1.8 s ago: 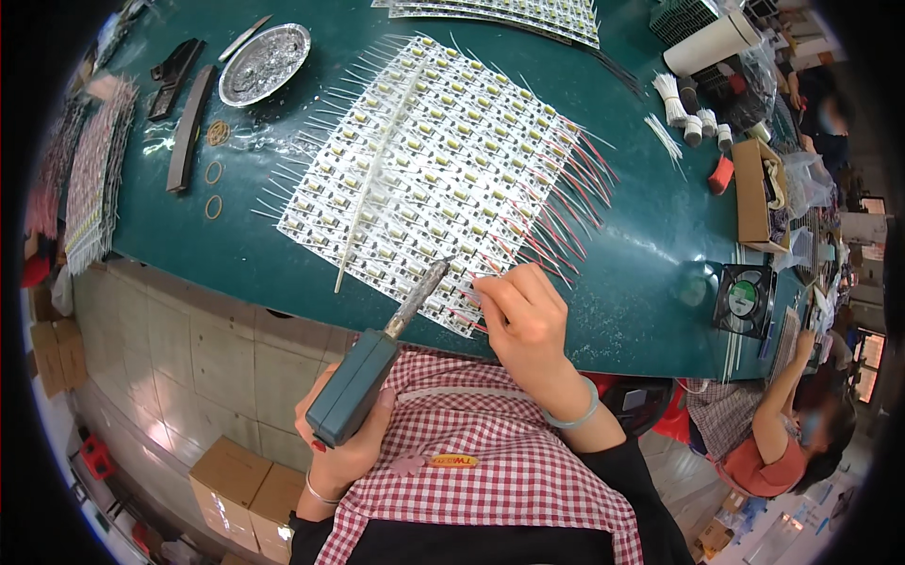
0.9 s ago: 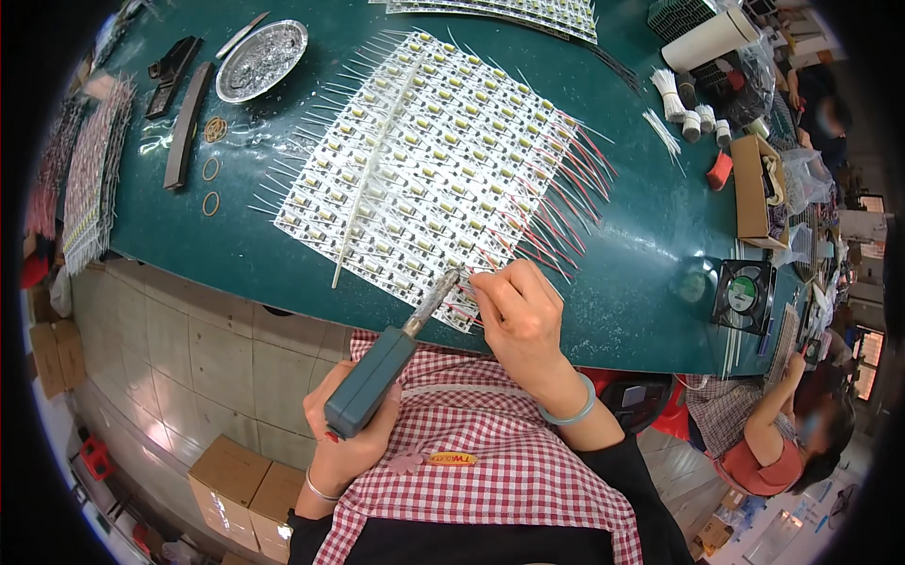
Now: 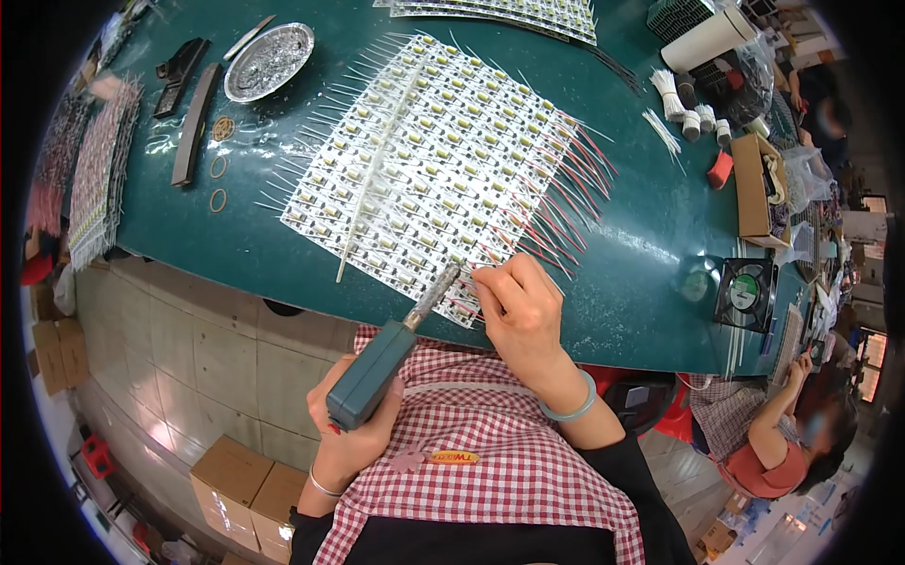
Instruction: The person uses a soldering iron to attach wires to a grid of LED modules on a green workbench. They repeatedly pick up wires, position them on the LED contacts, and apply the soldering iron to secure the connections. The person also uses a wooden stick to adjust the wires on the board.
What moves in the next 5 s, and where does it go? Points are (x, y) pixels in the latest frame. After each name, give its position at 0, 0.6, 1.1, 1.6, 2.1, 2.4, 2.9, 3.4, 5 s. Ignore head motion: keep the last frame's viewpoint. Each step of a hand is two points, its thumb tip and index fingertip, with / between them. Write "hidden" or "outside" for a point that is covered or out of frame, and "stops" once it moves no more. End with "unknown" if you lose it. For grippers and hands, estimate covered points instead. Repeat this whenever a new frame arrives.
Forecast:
dark green soldering gun: (375, 371) (371, 371) (336, 370) (124, 195) (262, 292) (316, 357) (353, 377) (363, 378) (352, 385)
small bunch of white wires: (475, 275) (475, 274) (477, 273) (476, 276) (514, 320) (486, 303) (469, 292) stops
left hand: (393, 385)/(386, 369) (394, 385)/(385, 371) (370, 381)/(355, 363) (195, 190)/(172, 178) (317, 331)/(278, 278) (358, 388)/(322, 341) (388, 398)/(373, 385) (394, 397)/(381, 387) (383, 398)/(369, 390)

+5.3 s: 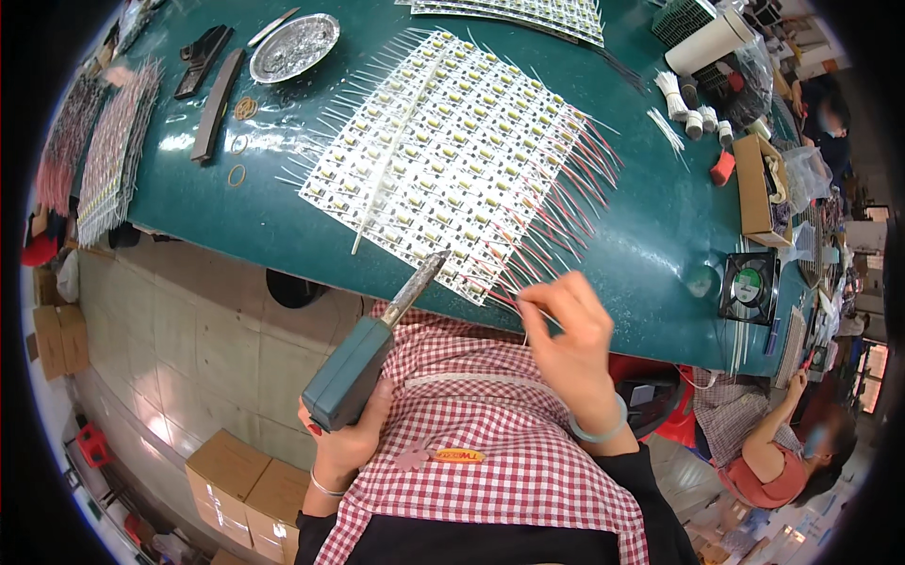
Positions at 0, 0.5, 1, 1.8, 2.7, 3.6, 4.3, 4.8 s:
dark green soldering gun: (351, 369) (359, 381) (372, 381) (370, 381) (313, 345) (167, 178) (290, 123) (267, 144)
small bunch of white wires: (522, 315) (486, 299) (481, 297) (481, 297) (483, 296) hidden hidden hidden
left hand: (385, 383)/(370, 370) (388, 397)/(376, 383) (397, 399)/(385, 383) (393, 397)/(382, 382) (351, 360)/(330, 339) (211, 182)/(201, 170) (345, 158)/(330, 140) (321, 176)/(294, 149)
right hand: (531, 302)/(531, 297) (477, 290)/(477, 285) (478, 291)/(478, 287) (478, 290)/(477, 288) (476, 291)/(477, 286) (478, 309)/(476, 268) (546, 237)/(549, 196) (573, 261)/(569, 206)

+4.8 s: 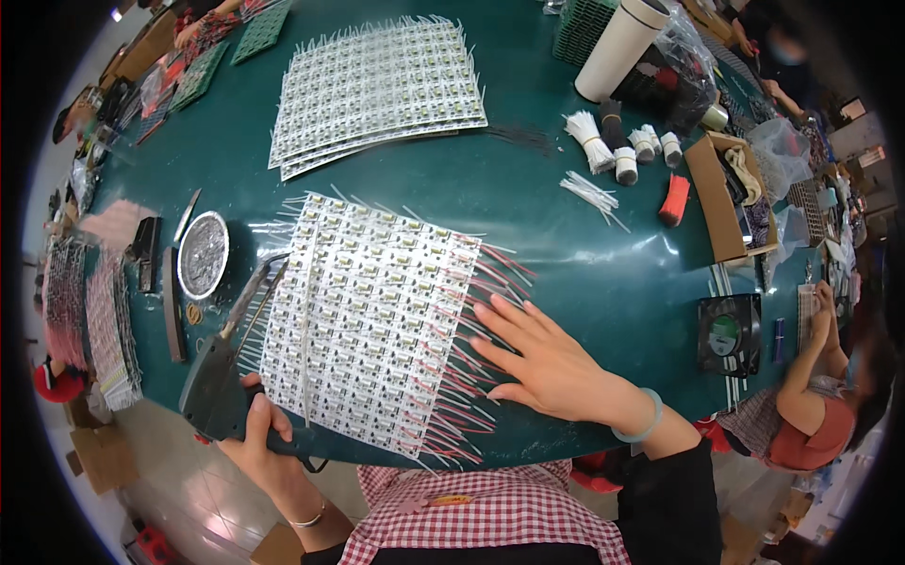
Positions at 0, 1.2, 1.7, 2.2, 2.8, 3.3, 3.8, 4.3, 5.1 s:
dark green soldering gun: (213, 384) (247, 345) (255, 340) (253, 350) (247, 352) (247, 350) (248, 350) (261, 347) (258, 358)
small bunch of black wires: (519, 138) (507, 137) (508, 136) (486, 160) (522, 171) (506, 179) (507, 177) (507, 174) (523, 165)
left hand: (259, 398)/(235, 374) (290, 364)/(258, 331) (296, 359)/(264, 328) (299, 372)/(269, 336) (289, 372)/(258, 336) (291, 370)/(261, 335) (292, 373)/(260, 337) (305, 371)/(271, 334) (304, 382)/(267, 346)
right hand: (496, 395)/(482, 341) (526, 147)/(516, 140) (533, 154)/(522, 142) (526, 197)/(513, 190) (544, 173)/(527, 160) (536, 187)/(517, 166) (489, 182)/(485, 180) (517, 176)/(521, 166) (531, 178)/(535, 169)

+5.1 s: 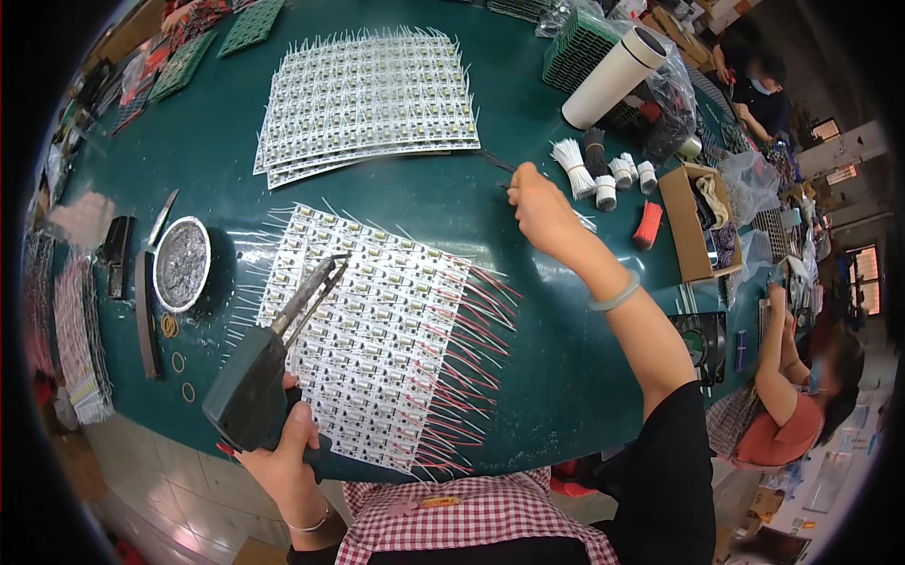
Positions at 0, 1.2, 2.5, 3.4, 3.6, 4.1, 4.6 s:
dark green soldering gun: (250, 381) (248, 393) (343, 356) (371, 353) (375, 352) (365, 363) (385, 363)
small bunch of black wires: (509, 188) hidden (452, 270) (468, 274) stops
left hand: (301, 406)/(258, 368) (303, 406)/(257, 366) (376, 382)/(350, 349) (394, 372)/(378, 356) (396, 370)/(385, 356) (391, 380)/(381, 361) (399, 379)/(388, 372)
right hand: (514, 201)/(519, 192) (518, 245)/(509, 238) (465, 293)/(454, 265) stops

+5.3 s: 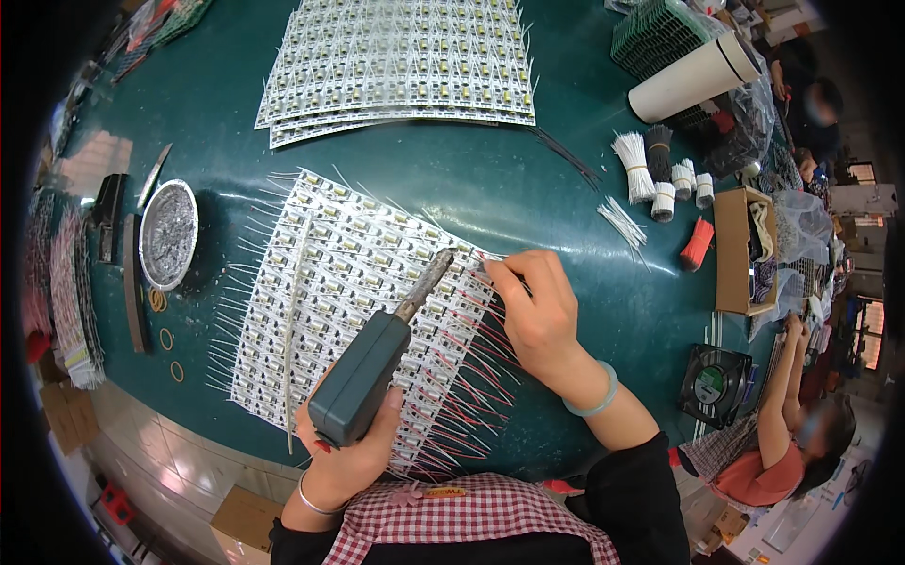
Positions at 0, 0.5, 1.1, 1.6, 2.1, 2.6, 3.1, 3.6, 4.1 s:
dark green soldering gun: (362, 374) (371, 382) (391, 387) (377, 390) (352, 395) (145, 377) (280, 395) (362, 405) (376, 403)
small bunch of black wires: (516, 280) (502, 296) (496, 294) (499, 295) (497, 296) (497, 292) (498, 311) stops
left hand: (394, 393)/(381, 374) (398, 404)/(382, 383) (403, 406)/(389, 402) (396, 408)/(390, 392) (374, 402)/(361, 386) (186, 376)/(159, 359) (333, 418)/(294, 376) (391, 425)/(376, 405) (396, 420)/(386, 409)
right hand: (500, 290)/(496, 262) (489, 309)/(481, 280) (486, 311)/(477, 280) (489, 309)/(479, 280) (486, 308)/(477, 280) (485, 305)/(477, 279) (517, 326)/(509, 306) (483, 324)/(469, 301) (481, 324)/(470, 303)

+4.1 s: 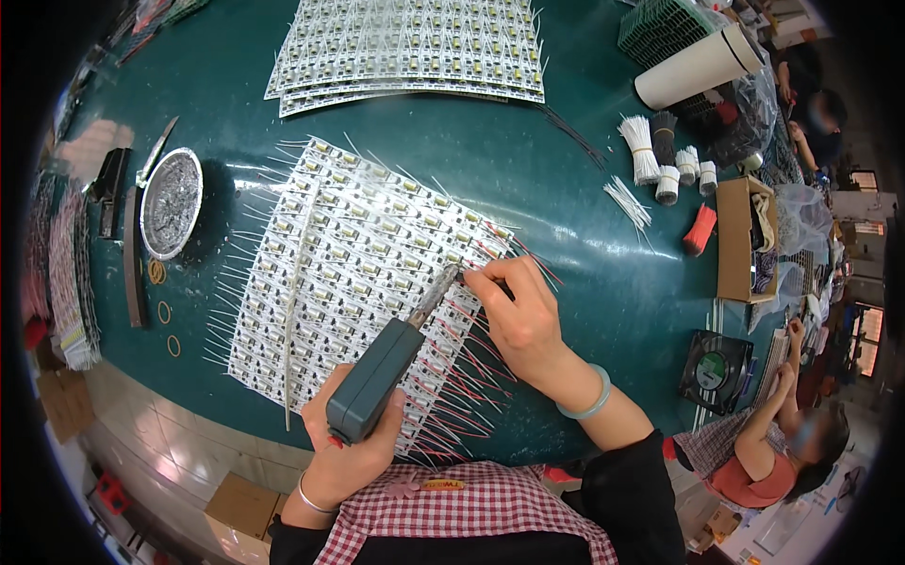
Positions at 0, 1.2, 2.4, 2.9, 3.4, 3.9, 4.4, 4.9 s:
dark green soldering gun: (378, 376) (375, 384) (359, 399) (360, 401) (366, 399) stops
small bunch of black wires: (498, 285) (500, 285) (493, 307) (491, 306) (483, 304) stops
left hand: (398, 394)/(387, 382) (392, 401)/(383, 397) (385, 416)/(374, 398) stops
right hand: (485, 298)/(476, 274) (487, 296)/(477, 275) (480, 318)/(469, 291) (481, 318)/(470, 292) (477, 320)/(467, 295) (480, 319)/(466, 293) (478, 318)/(465, 294) (473, 325)/(462, 297)

